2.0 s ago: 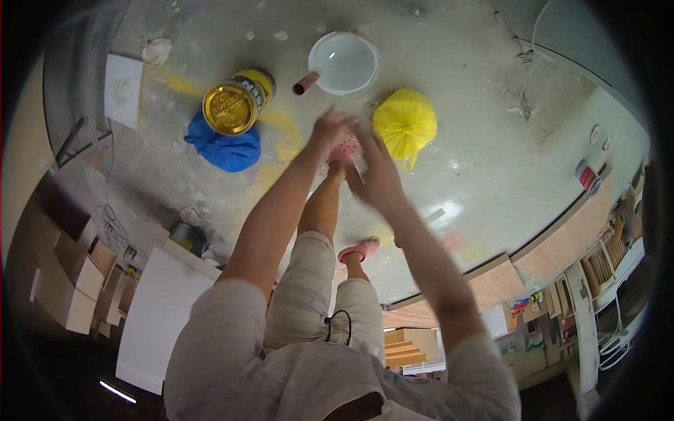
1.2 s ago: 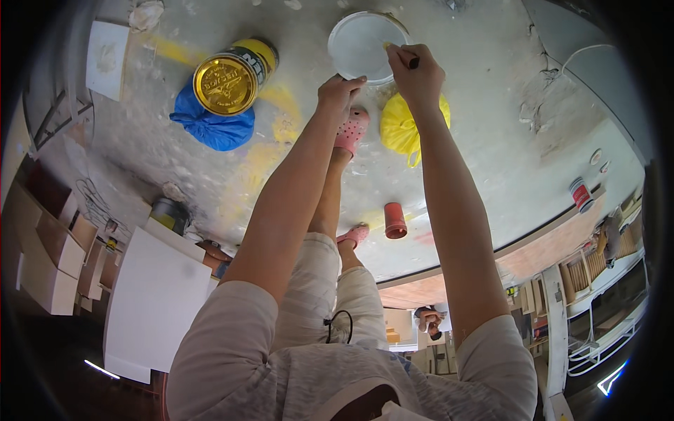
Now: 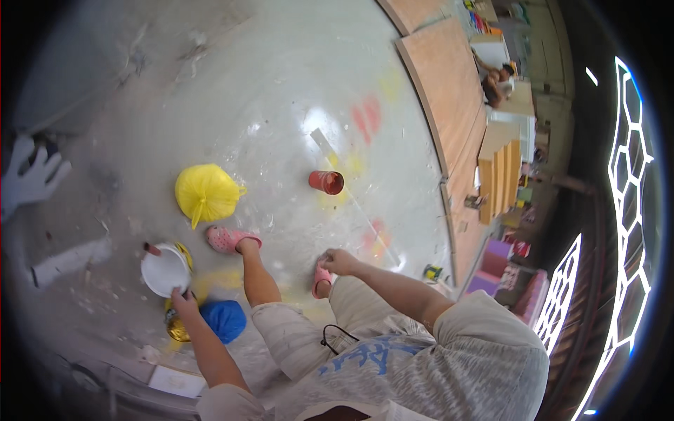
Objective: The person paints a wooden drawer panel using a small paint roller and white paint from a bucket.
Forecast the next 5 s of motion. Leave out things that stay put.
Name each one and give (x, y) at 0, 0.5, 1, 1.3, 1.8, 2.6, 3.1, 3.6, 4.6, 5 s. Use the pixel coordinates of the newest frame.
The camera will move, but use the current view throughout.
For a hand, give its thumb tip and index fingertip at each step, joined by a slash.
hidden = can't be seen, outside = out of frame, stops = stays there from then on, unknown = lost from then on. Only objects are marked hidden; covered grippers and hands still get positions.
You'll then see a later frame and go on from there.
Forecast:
open yellow bucket of white paint: (166, 269) (364, 304) (487, 296) (524, 293) (534, 287) (532, 282) (524, 284) (517, 292) (500, 307) (490, 319)
small paint roller with red and yellow handle: (154, 250) (340, 276) (455, 286) (499, 292) (515, 301) (519, 298) (514, 299) (508, 303) (492, 311) (482, 321)
left hand: (188, 284)/(177, 282) (319, 325)/(309, 320) (488, 296)/(480, 291) (512, 280)/(505, 272) (517, 278)/(519, 271) (520, 276)/(523, 279) (517, 278)/(515, 283) (512, 287)/(509, 289) (500, 300)/(496, 303) (492, 314)/(486, 316)
right hand: (325, 264)/(327, 258) (366, 281)/(358, 277) (450, 273)/(448, 266) unknown

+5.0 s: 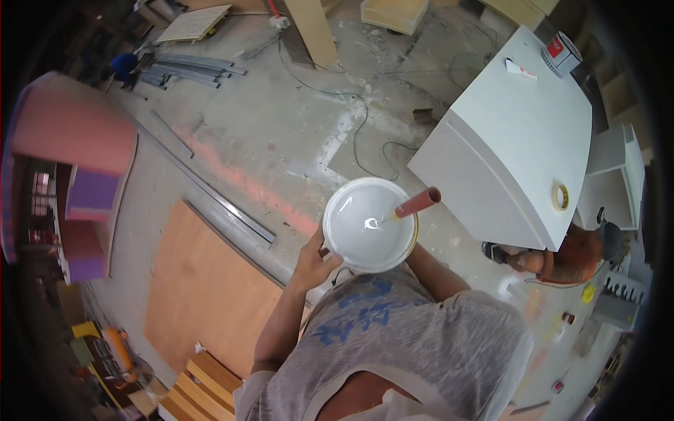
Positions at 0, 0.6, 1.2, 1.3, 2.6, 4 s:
open yellow bucket of white paint: (370, 225) (372, 79) (435, 31) (439, 29) (452, 3) (445, 16)
small paint roller with red and yellow handle: (402, 210) (400, 73) (455, 29) (460, 28) outside (453, 15)
left hand: (344, 254)/(327, 215) (344, 61)/(346, 51) (417, 3)/(423, 5) outside/(428, 3) outside (429, 8)/(428, 6)

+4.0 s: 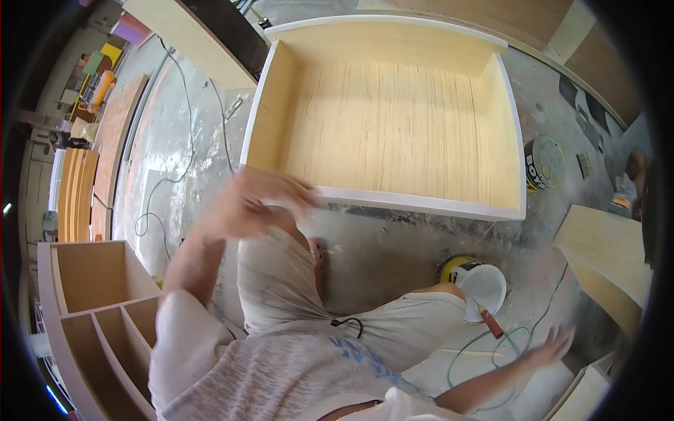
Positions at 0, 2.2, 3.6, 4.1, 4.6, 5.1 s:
small paint roller with red and yellow handle: (487, 317) (487, 317) (489, 308) (482, 310) (498, 310) (503, 324)
light wooden drawer: (388, 121) (302, 77) (386, 158) stops
left hand: (295, 219)/(305, 214) (130, 32)/(156, 27) (236, 68)/(251, 30) unknown

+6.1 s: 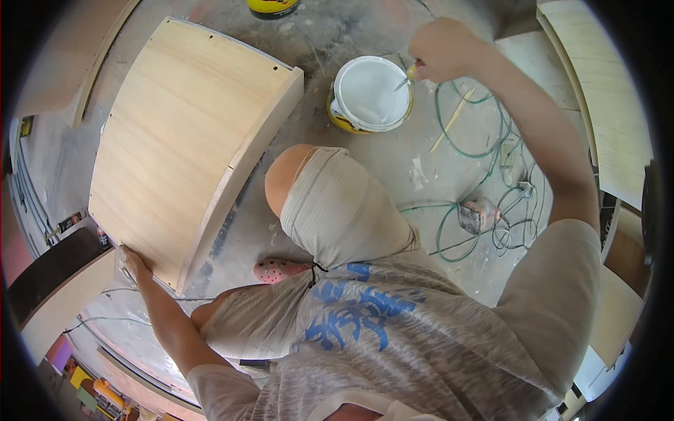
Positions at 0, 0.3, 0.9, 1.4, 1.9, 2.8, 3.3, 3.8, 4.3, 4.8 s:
small paint roller with red and yellow handle: (412, 72) (421, 58) (402, 63) (407, 61) (413, 68) (436, 134) (404, 140) (434, 136) (429, 150) (415, 147)
left hand: (121, 244)/(132, 249) (119, 241)/(131, 242) (123, 239)/(133, 243) (122, 243)/(131, 242) (124, 253)/(140, 255) (116, 254)/(133, 248) (128, 255)/(144, 249) (129, 257)/(143, 252) stops
right hand: (423, 72)/(433, 62) (433, 64)/(443, 54) (423, 64)/(431, 53) (429, 61)/(438, 48) (435, 65)/(442, 51) (456, 161)/(463, 148) (428, 155)/(434, 150) (459, 159)/(465, 153) (445, 177)/(450, 156) (448, 167)/(425, 153)

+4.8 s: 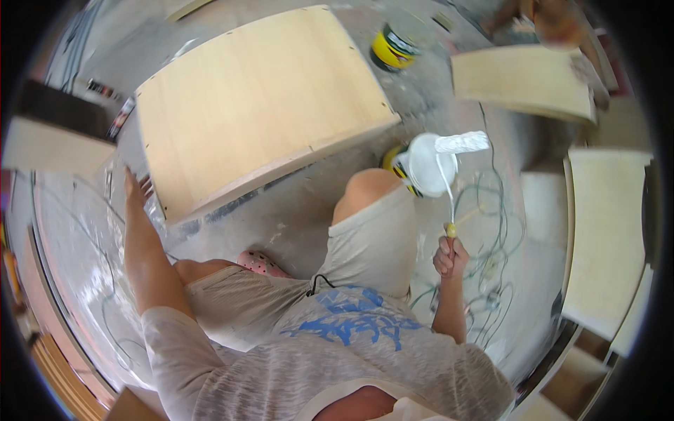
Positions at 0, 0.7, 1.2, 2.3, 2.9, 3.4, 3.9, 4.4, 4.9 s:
small paint roller with red and yellow handle: (452, 208) (361, 79) (385, 117) (352, 50) (407, 113) (352, 33) (390, 76) (448, 114) (403, 73)
light wooden drawer: (261, 112) (261, 112) (261, 112) (261, 112) (261, 112) (261, 112) (261, 112) (261, 112) (260, 131)
left hand: (125, 166)/(134, 174) (208, 124)/(190, 100) (176, 234)/(148, 202) (277, 244)/(267, 198) (292, 236)/(292, 190) (284, 237)/(275, 191) (284, 239)/(274, 194) (245, 237)/(239, 195) (153, 215)/(158, 219)
right hand: (459, 239)/(445, 224) (375, 97)/(371, 87) (404, 137)/(392, 114) (368, 65)/(362, 51) (423, 136)/(416, 117) (364, 47)/(360, 35) (410, 94)/(402, 80) (485, 130)/(469, 111) (447, 73)/(421, 64)

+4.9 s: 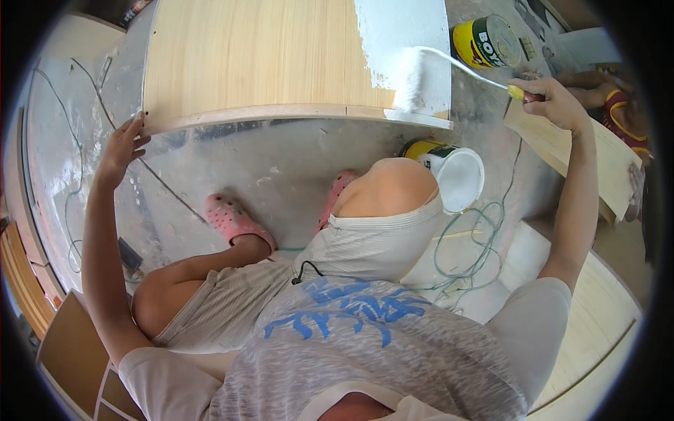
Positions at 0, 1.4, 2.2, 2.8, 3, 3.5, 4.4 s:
small paint roller with red and yellow handle: (491, 83) (493, 82) (232, 34) (275, 33) (204, 42) (266, 88) (184, 147)
light wooden drawer: (298, 55) (295, 54) (291, 40) (294, 32) (294, 29) (290, 29) (283, 23)
left hand: (139, 113)/(145, 118) (142, 116)/(150, 118) (133, 131)/(149, 117) (168, 132)/(167, 119) (170, 128)/(171, 116) (172, 130)/(171, 117) (186, 136)/(181, 124)
right hand: (533, 115)/(513, 88) (530, 109)/(516, 90) (270, 26)/(258, 14) (323, 35)/(304, 19) (233, 35)/(226, 22) (309, 123)/(301, 85) (192, 189)/(193, 145)

